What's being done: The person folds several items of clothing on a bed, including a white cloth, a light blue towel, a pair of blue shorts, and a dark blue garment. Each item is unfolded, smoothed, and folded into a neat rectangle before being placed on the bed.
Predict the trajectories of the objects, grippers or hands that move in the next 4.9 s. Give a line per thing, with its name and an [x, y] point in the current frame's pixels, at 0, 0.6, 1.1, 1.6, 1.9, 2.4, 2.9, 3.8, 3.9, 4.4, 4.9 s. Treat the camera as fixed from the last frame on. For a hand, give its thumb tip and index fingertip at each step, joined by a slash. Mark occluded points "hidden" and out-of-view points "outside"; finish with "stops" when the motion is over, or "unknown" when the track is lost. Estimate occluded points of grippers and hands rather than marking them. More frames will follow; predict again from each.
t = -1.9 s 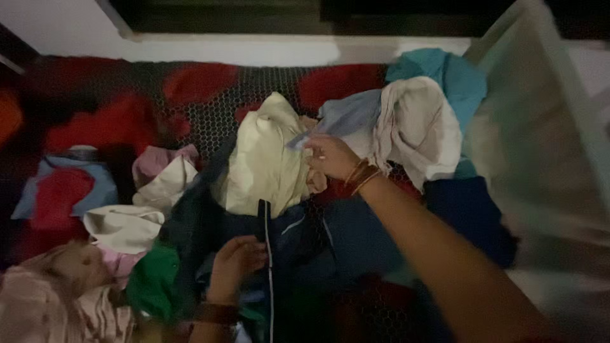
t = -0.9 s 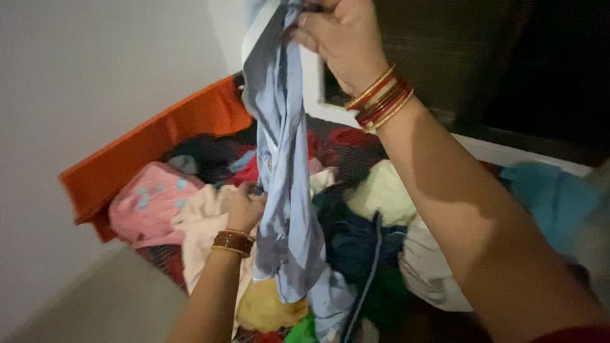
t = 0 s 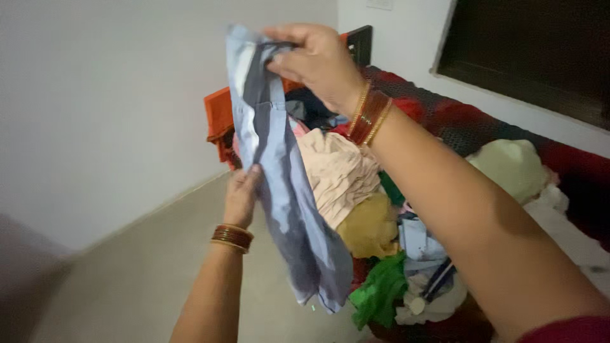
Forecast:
light blue shirt: [286, 181] [215, 182] [303, 202] [313, 216] [293, 236] [299, 210] [248, 234] [280, 242] [284, 246] [270, 245] [248, 247]
left hand: [256, 167]/[263, 178] [137, 161]/[137, 182] [184, 228]/[178, 229] [254, 190]/[258, 185] [286, 165]/[274, 156] [248, 199]/[247, 215] [202, 167]/[211, 182] [238, 201]/[234, 194] [249, 203]/[242, 194] [260, 193]/[255, 182] [218, 187]/[218, 184]
right hand: [279, 61]/[265, 38] [285, 86]/[277, 85] [338, 63]/[331, 59] [347, 150]/[349, 128] [289, 186]/[278, 166] [293, 148]/[297, 140] [254, 190]/[256, 176] [265, 190]/[254, 184] [267, 187]/[257, 177] [285, 215]/[277, 197] [273, 242]/[274, 232]

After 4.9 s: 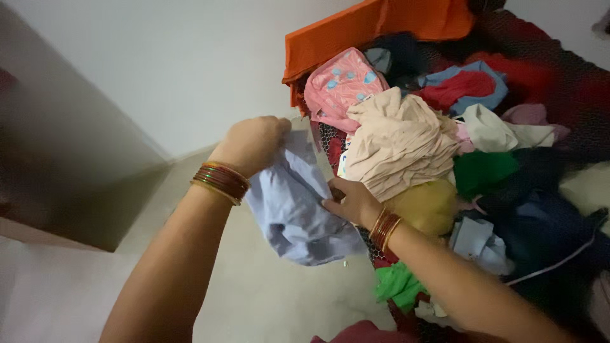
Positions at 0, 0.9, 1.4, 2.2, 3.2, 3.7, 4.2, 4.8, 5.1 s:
light blue shirt: [297, 205] [307, 195] [284, 196] [280, 170] [318, 147] [327, 151] [299, 144] [298, 209] [307, 192]
left hand: [279, 140]/[280, 136] [295, 153]/[284, 144] [259, 136]/[253, 133] [235, 114]/[235, 122] [260, 68]/[277, 76] [277, 73]/[295, 80] [259, 95]/[267, 94] [293, 125]/[303, 116] [280, 115]/[297, 105]
right hand: [324, 205]/[328, 194] [344, 191]/[331, 180] [325, 198]/[317, 190] [350, 183]/[344, 167] [336, 154]/[344, 121] [341, 140]/[350, 135] [360, 155]/[343, 149] [330, 176]/[325, 159] [322, 193]/[320, 180]

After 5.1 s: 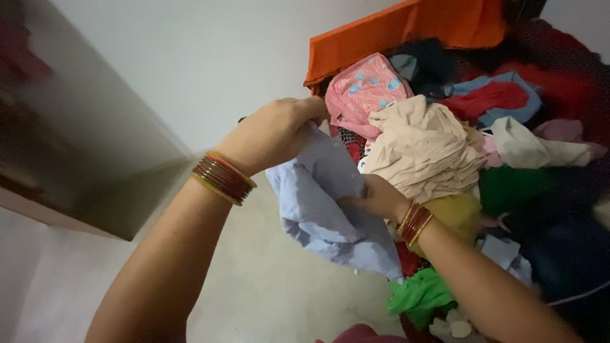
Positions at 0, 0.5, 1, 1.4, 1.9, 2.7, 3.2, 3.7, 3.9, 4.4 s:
light blue shirt: [329, 200] [327, 179] [330, 184] [323, 163] [329, 143] [327, 196] [358, 246] [430, 253] [460, 255] [535, 331]
left hand: [309, 123]/[327, 113] [270, 97]/[258, 95] [257, 135]/[268, 126] [271, 102]/[275, 112] [322, 83]/[343, 85] [268, 73]/[288, 76] [343, 192]/[361, 185] [412, 210]/[429, 198] [448, 208]/[443, 209] [530, 255]/[536, 256]
right hand: [342, 201]/[340, 187] [369, 169]/[379, 158] [406, 174]/[397, 159] [387, 187]/[391, 166] [306, 201]/[331, 154] [338, 201]/[328, 190] [357, 200]/[343, 185] [407, 160]/[433, 145] [459, 180]/[494, 149] [544, 300]/[535, 295]

